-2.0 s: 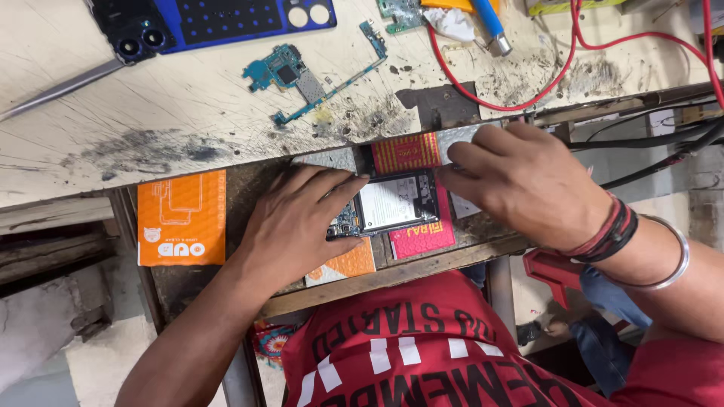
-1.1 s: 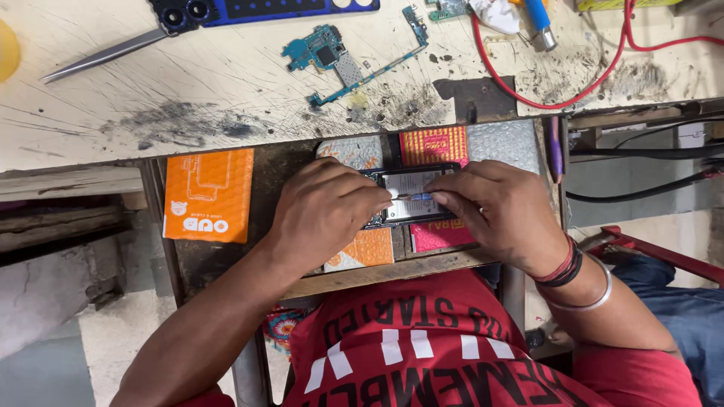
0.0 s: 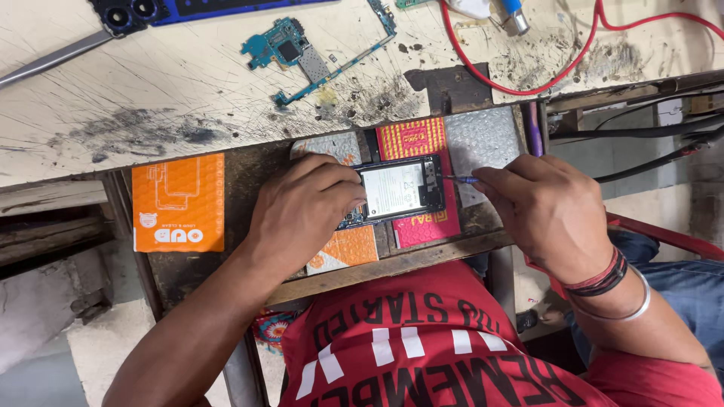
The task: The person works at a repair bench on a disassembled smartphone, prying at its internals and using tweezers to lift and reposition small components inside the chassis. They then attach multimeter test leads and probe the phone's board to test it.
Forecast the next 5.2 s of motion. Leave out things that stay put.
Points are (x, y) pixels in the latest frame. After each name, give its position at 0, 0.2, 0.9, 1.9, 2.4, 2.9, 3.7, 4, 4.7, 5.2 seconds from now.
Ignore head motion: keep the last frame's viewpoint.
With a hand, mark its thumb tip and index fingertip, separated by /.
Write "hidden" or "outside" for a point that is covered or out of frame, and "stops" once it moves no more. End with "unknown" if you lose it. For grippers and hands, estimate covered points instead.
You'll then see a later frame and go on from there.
blue-handled metal pry blade tool: (466, 180) (471, 181) hidden (488, 167) (486, 166) (483, 168) (459, 173) (443, 168) (472, 151) (467, 153)
left hand: (352, 206)/(358, 198) (357, 205)/(364, 198) (379, 193)/(388, 186) (385, 195)/(393, 189) (390, 193)/(394, 186) (385, 194)/(389, 187) (410, 184)/(412, 174) (404, 176)/(410, 164) outside outside
right hand: (483, 189)/(481, 178) (492, 191)/(485, 182) (515, 190)/(502, 182) (514, 180)/(517, 173) (521, 182)/(509, 170) (526, 188)/(511, 176) (476, 182)/(471, 166) (456, 176)/(453, 158) (479, 155)/(482, 143) (473, 156)/(474, 145)

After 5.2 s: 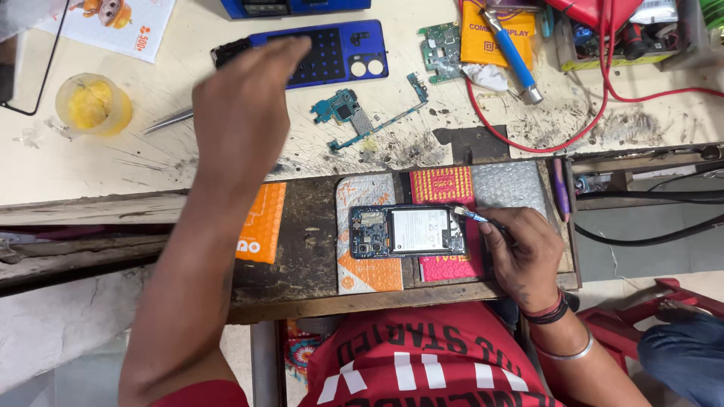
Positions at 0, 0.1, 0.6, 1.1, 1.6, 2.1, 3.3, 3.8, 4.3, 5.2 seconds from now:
blue-handled metal pry blade tool: (477, 218) (476, 217) (503, 244) (503, 245) (504, 244) (497, 238) hidden (484, 238) (488, 235) hidden
left hand: (275, 59)/(300, 42) (307, 112)/(319, 99) (386, 269)/(386, 208) (388, 273)/(387, 210) (390, 271)/(388, 210) (393, 274)/(390, 212) (390, 277)/(389, 215) (392, 274)/(391, 213) (395, 271)/(391, 210) (395, 266)/(392, 205)
right hand: (483, 221)/(484, 211) (484, 222)/(486, 214) (527, 260)/(517, 241) (524, 257)/(512, 239) (528, 256)/(513, 237) (540, 258)/(509, 239) (525, 266)/(517, 254) (521, 249)/(528, 248) (519, 254)/(520, 245) (519, 257)/(496, 241)

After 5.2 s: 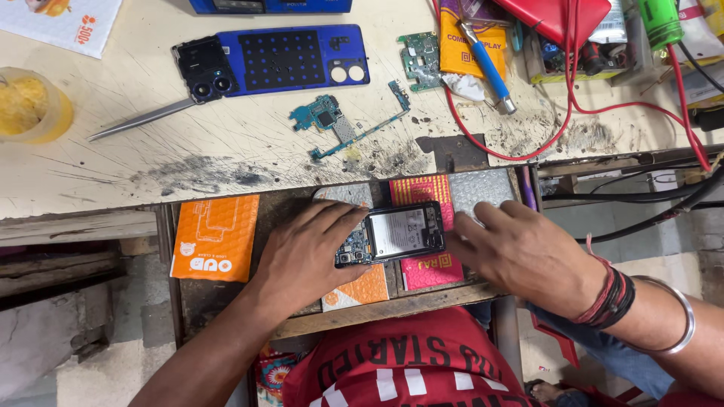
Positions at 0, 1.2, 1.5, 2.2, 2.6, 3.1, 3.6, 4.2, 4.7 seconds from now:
blue-handled metal pry blade tool: hidden (458, 239) (415, 252) (471, 243) (462, 245) (412, 257) (465, 248) (447, 241) hidden
left hand: (364, 271)/(359, 210) (369, 275)/(366, 224) (376, 267)/(374, 242) (364, 260)/(366, 238) (370, 262)/(371, 239) (370, 256)/(375, 248) (340, 248)/(359, 236) (344, 249)/(360, 238) (345, 247)/(363, 237)
right hand: (482, 255)/(460, 241) (492, 261)/(462, 238) (430, 256)/(424, 243) (488, 252)/(484, 240) (478, 252)/(476, 240) (427, 263)/(426, 251) (486, 259)/(479, 248) (480, 272)/(457, 252) (483, 254)/(489, 253)

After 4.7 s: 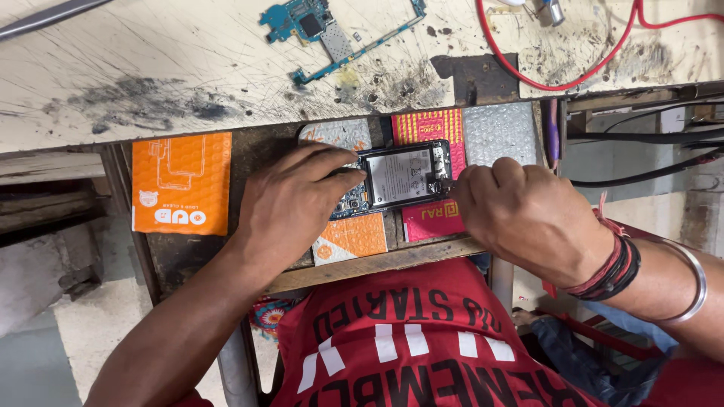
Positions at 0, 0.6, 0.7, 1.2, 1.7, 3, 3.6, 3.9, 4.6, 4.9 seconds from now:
left hand: (337, 189)/(357, 178) (337, 187)/(358, 176) (336, 188)/(357, 177) (335, 185)/(354, 174) (334, 181)/(353, 169) (339, 167)/(353, 158) (338, 166)/(352, 157) (339, 163)/(353, 155) (329, 179)/(346, 172) (338, 187)/(355, 177)
right hand: (489, 198)/(497, 196) (481, 182)/(488, 178) (484, 188)/(496, 196) (473, 192)/(481, 191) (471, 197)/(473, 185) (474, 189)/(452, 170) (467, 183)/(454, 170) (470, 187)/(452, 169) (477, 199)/(464, 186) (487, 225)/(458, 186)

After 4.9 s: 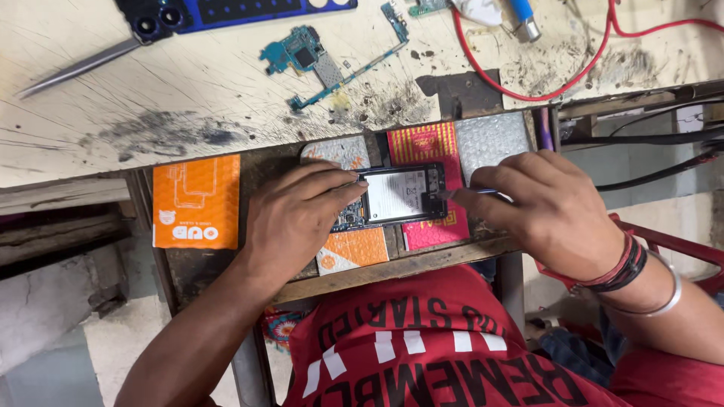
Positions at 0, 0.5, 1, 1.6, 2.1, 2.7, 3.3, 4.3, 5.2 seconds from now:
blue-handled metal pry blade tool: (471, 192) (402, 195) (474, 215) (469, 221) (458, 218) (449, 205) hidden hidden hidden
left hand: (344, 199)/(360, 189) (359, 205)/(375, 188) (340, 198)/(359, 188) (337, 200)/(357, 190) (330, 200)/(353, 190) (328, 189)/(350, 181) (326, 184)/(349, 175) (324, 177)/(349, 171) (321, 177)/(343, 167)
right hand: (489, 231)/(459, 195) (416, 198)/(414, 184) (498, 225)/(487, 213) (514, 242)/(483, 217) (497, 242)/(496, 223) (474, 226)/(483, 216) (470, 234)/(469, 227) (456, 233)/(469, 214) (470, 216)/(449, 194)

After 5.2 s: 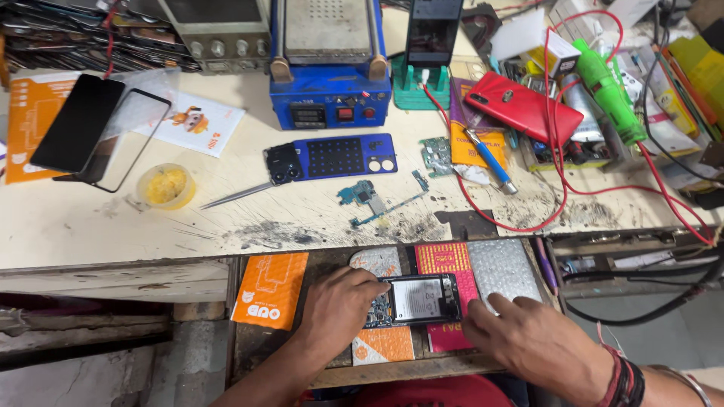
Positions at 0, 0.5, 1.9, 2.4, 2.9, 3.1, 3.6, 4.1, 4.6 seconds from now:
blue-handled metal pry blade tool: hidden hidden (489, 345) (474, 339) hidden hidden hidden hidden hidden
left hand: (362, 297)/(382, 290) (363, 307)/(381, 301) (372, 319)/(392, 306) (369, 317)/(391, 307) (366, 312)/(390, 301) (365, 312)/(389, 301) (368, 307)/(389, 296) (369, 310)/(389, 297) (368, 312)/(389, 302)
right hand: (498, 344)/(476, 321) (507, 364)/(488, 349) (534, 362)/(499, 343) (511, 387)/(479, 351) (503, 358)/(511, 352) (495, 354)/(499, 345) (487, 346)/(500, 339) (495, 340)/(488, 327) (499, 348)/(478, 326)

